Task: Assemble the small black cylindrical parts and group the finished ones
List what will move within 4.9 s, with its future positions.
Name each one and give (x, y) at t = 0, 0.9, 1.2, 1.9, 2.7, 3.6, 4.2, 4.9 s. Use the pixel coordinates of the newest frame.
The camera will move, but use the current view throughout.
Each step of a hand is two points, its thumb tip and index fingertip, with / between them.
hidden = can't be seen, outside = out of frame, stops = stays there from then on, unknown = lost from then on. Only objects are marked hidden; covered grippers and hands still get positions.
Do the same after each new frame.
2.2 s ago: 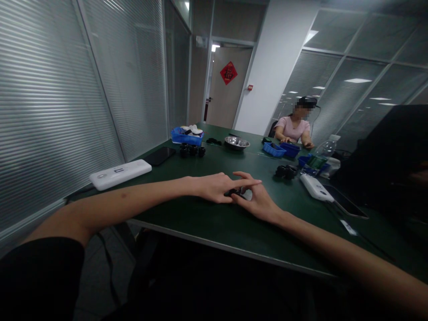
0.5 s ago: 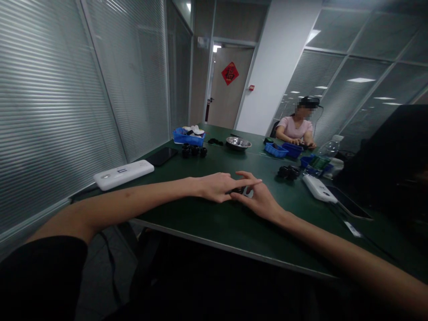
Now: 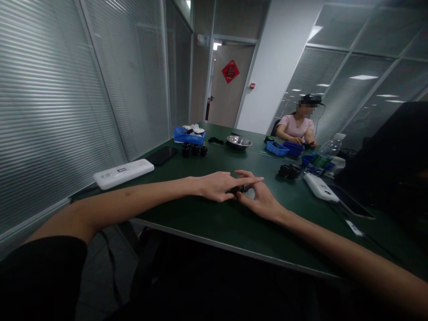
left hand: (235, 197)/(261, 177) (240, 194)/(255, 169) (240, 194)/(252, 166) (240, 195)/(254, 169) stops
right hand: (236, 193)/(234, 176) (239, 189)/(240, 180) (240, 189)/(240, 174) (241, 188)/(242, 174) (245, 192)/(241, 176) stops

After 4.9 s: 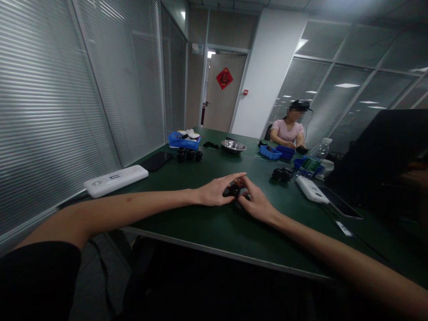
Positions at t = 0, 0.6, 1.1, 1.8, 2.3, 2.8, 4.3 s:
left hand: (234, 199)/(248, 174) (234, 199)/(247, 174) (233, 199)/(248, 174) (236, 202)/(239, 171) stops

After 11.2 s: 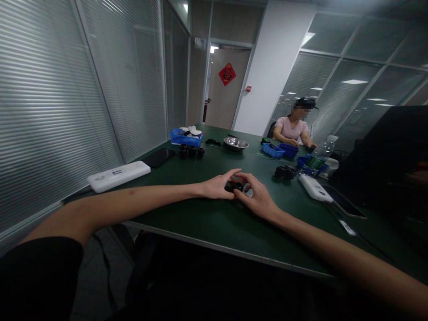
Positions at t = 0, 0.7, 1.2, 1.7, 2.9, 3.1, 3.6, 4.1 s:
left hand: (235, 197)/(243, 170) (236, 197)/(245, 177) (237, 198)/(242, 190) (236, 196)/(238, 189) (237, 198)/(236, 188) (236, 197)/(233, 186) (236, 195)/(230, 185) (236, 194)/(227, 188)
right hand: (237, 191)/(234, 177) (239, 192)/(232, 181) (236, 192)/(232, 179) (233, 193)/(232, 184) stops

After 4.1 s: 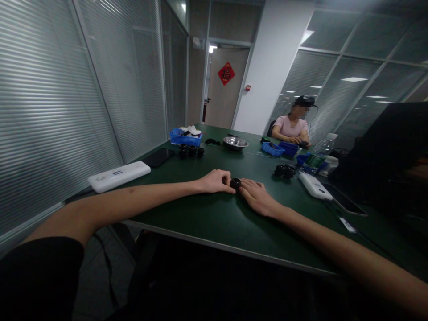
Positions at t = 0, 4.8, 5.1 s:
left hand: (236, 193)/(227, 186) (236, 198)/(237, 185) (238, 198)/(239, 186)
right hand: (241, 188)/(233, 183) (259, 210)/(248, 210) (237, 187)/(239, 183)

